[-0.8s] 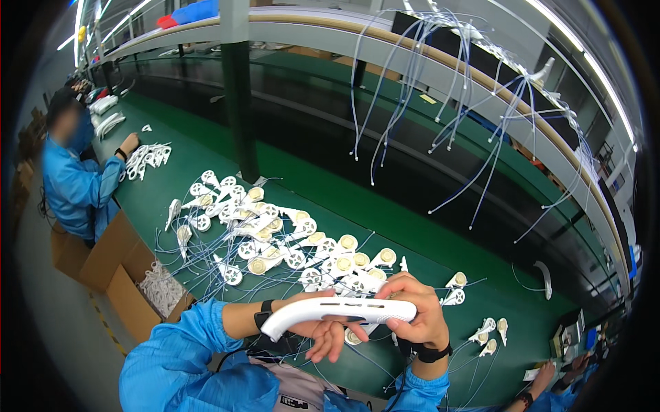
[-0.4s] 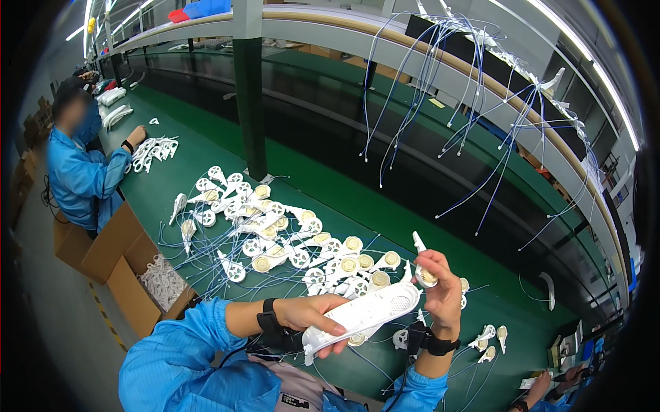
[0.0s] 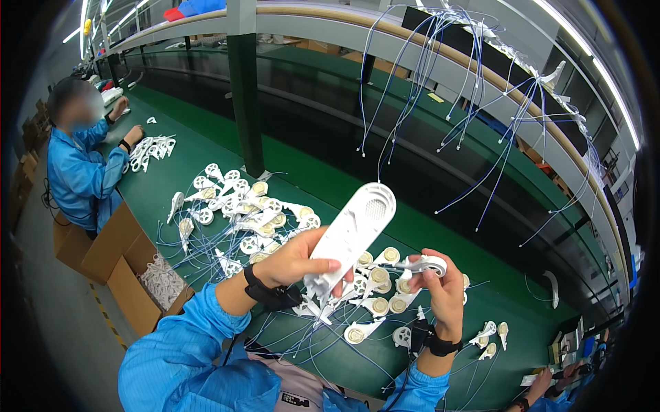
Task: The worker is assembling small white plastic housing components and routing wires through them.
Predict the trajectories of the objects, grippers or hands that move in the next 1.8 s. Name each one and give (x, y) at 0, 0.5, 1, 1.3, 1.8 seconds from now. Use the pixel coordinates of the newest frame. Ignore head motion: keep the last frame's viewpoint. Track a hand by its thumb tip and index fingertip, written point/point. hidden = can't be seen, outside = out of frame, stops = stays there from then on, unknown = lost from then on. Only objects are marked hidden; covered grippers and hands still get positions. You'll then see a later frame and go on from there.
long curved white plastic housing: (351, 235) (375, 235) (388, 256) (391, 266) (392, 270)
small white wired fan module: (425, 266) (470, 346) (415, 289) (411, 277) (411, 276)
left hand: (339, 267)/(355, 250) (367, 259)/(377, 232) (374, 276)/(385, 258) (373, 286)/(385, 266) (376, 290)/(389, 266)
right hand: (423, 275)/(420, 256) (496, 331)/(481, 325) (420, 294)/(423, 273) (417, 283)/(426, 262) (415, 282)/(431, 267)

